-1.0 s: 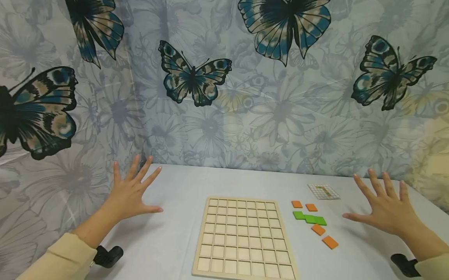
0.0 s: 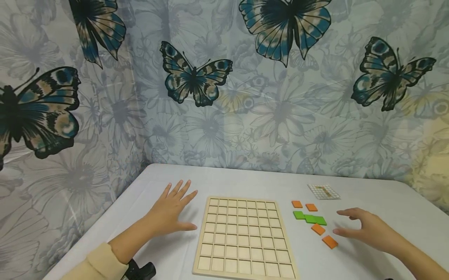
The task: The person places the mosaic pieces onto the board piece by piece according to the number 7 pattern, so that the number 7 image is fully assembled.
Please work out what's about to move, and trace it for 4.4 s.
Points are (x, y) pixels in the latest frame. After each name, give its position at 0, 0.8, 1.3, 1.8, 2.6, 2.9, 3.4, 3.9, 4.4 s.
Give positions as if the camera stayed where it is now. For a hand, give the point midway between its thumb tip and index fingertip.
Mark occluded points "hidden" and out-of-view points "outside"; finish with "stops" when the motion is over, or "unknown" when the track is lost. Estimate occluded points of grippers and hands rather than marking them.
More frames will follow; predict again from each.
orange square tile: (330, 242) (330, 242) (330, 243) (330, 244) (322, 231) (309, 223) (297, 218) (281, 209) (262, 205)
left hand: (203, 210) (218, 221) (219, 222) unknown
right hand: (344, 221) (338, 238) (337, 242) (340, 246) (331, 235) (317, 226) (305, 221) (288, 212) (269, 208)

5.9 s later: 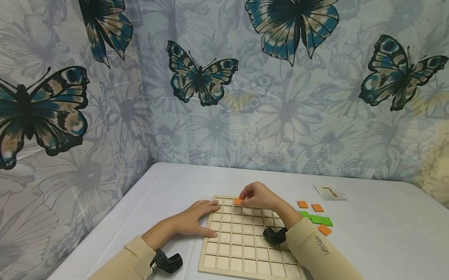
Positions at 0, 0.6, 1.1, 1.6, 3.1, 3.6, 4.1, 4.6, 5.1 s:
right hand: (245, 203) (243, 209) (243, 210) (243, 211) (246, 205) (259, 202) (282, 203) (304, 208) (317, 214)

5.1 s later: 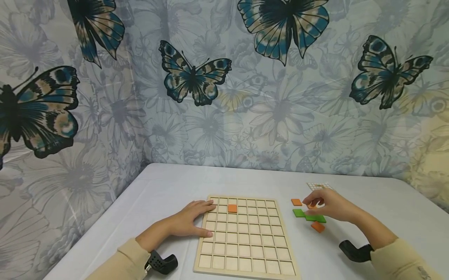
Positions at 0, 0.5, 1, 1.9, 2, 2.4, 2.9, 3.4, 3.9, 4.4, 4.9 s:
green square tile: (320, 219) (320, 219) (320, 219) (320, 218) (321, 218) (322, 218) (317, 213) (301, 206) (283, 205) (268, 204) (258, 205)
right hand: (310, 211) (322, 216) (330, 218) (328, 221) (328, 220) (330, 221) (324, 216) (307, 210) (289, 208) (274, 207) (265, 207)

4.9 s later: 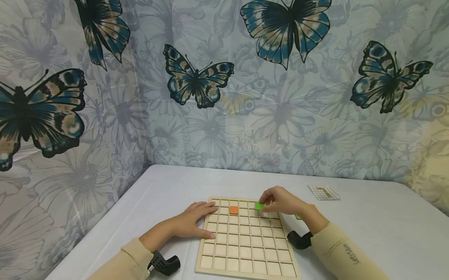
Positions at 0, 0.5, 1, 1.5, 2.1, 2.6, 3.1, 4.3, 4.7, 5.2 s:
green square tile: (260, 206) (251, 206) (244, 207) (243, 209) stops
right hand: (266, 209) (258, 209) (251, 209) (250, 212) (250, 213) (250, 213) (250, 210) (287, 212) (298, 218) (314, 226)

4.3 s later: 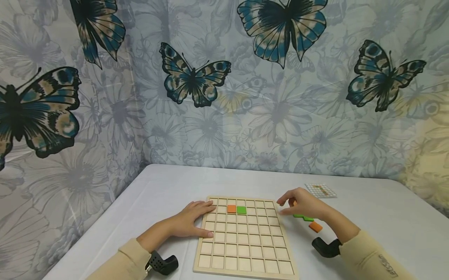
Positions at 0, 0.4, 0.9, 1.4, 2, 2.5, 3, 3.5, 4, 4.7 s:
orange square tile: (316, 227) (316, 227) (316, 227) (316, 227) (316, 227) (318, 229) (318, 229) (319, 229) (313, 223) (298, 213)
right hand: (284, 210) (296, 216) (311, 224) (317, 227) (320, 228) (323, 231) (326, 232) (325, 232) (319, 226) (305, 216)

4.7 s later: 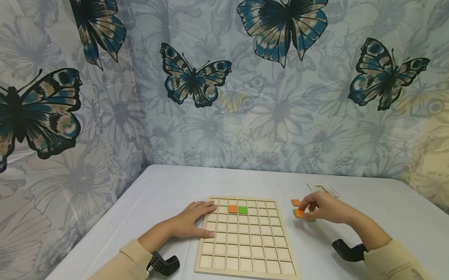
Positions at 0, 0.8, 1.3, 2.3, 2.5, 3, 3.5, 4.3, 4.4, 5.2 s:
orange square tile: (300, 213) (283, 206) (271, 206) (254, 206) (252, 207) (252, 210) stops
right hand: (306, 217) (289, 209) (278, 208) (260, 209) (259, 209) (259, 212) (259, 212) (271, 207) (275, 207) (303, 211)

